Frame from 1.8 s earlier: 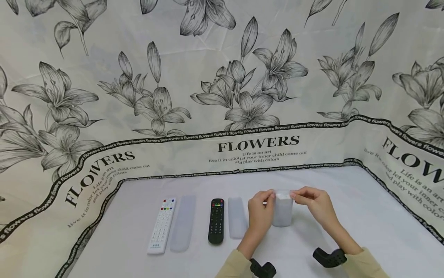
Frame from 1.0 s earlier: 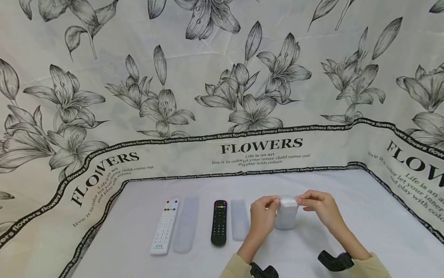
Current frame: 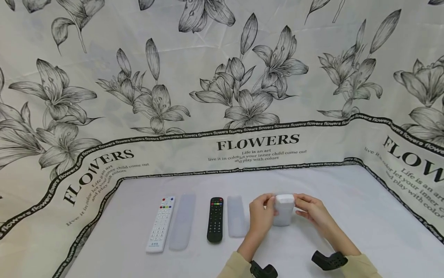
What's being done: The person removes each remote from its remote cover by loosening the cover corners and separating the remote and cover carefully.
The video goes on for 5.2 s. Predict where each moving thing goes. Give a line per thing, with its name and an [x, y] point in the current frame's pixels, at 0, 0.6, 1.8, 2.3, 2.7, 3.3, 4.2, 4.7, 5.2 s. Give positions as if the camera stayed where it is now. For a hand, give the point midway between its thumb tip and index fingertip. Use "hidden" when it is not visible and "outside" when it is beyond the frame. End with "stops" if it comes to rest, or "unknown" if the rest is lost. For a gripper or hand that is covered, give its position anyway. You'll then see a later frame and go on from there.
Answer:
left hand: [282, 196] [280, 195] [280, 197] [280, 200] [280, 200] [281, 201] [280, 204] stops

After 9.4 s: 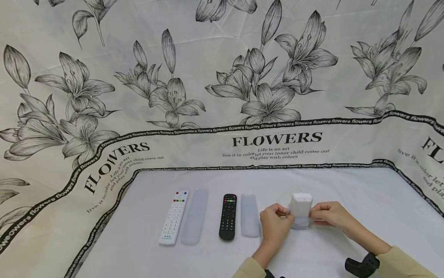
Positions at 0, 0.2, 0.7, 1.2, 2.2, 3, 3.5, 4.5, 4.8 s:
blue and white remote: [300, 209] [300, 210] [301, 209] [301, 210] [302, 211] [301, 211] [305, 218] [306, 230] [303, 228]
left hand: [295, 214] [295, 214] [295, 214] [295, 215] [297, 216] [297, 214] [298, 217] [300, 224] [298, 220]
right hand: [316, 215] [316, 215] [316, 215] [315, 215] [316, 216] [316, 214] [320, 220] [316, 224] [316, 222]

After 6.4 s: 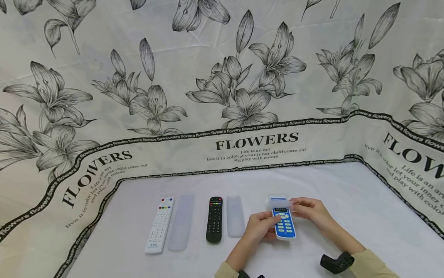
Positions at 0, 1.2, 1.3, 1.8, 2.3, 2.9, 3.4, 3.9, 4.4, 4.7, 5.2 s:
right hand: [295, 203] [292, 192] [293, 191] [293, 193] [291, 196] [289, 194] [282, 194] [279, 196] [279, 196] [278, 195] [277, 190]

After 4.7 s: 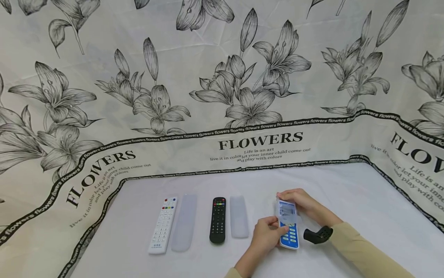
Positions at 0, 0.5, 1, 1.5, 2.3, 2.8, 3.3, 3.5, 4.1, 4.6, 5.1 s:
blue and white remote: [289, 225] [287, 225] [285, 221] [281, 213] [287, 221] [283, 218] [284, 217] [284, 217] [282, 216] [284, 222] [284, 221]
translucent silicone remote cover: [287, 210] [285, 208] [282, 203] [278, 199] [285, 202] [281, 201] [281, 199] [280, 199] [278, 196] [285, 201] [285, 198]
left hand: [291, 221] [290, 222] [290, 219] [284, 210] [291, 217] stops

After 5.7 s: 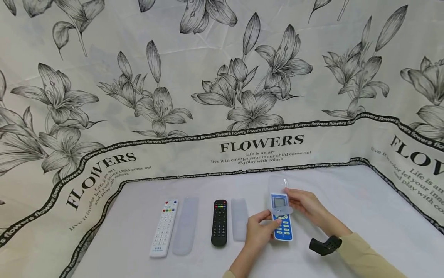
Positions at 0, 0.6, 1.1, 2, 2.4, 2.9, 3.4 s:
blue and white remote: [281, 217] [283, 219] [285, 222] [287, 225] [287, 223] [288, 225] [285, 227]
left hand: [284, 215] [286, 216] [289, 218] [290, 220] [291, 219] [290, 220] [289, 223]

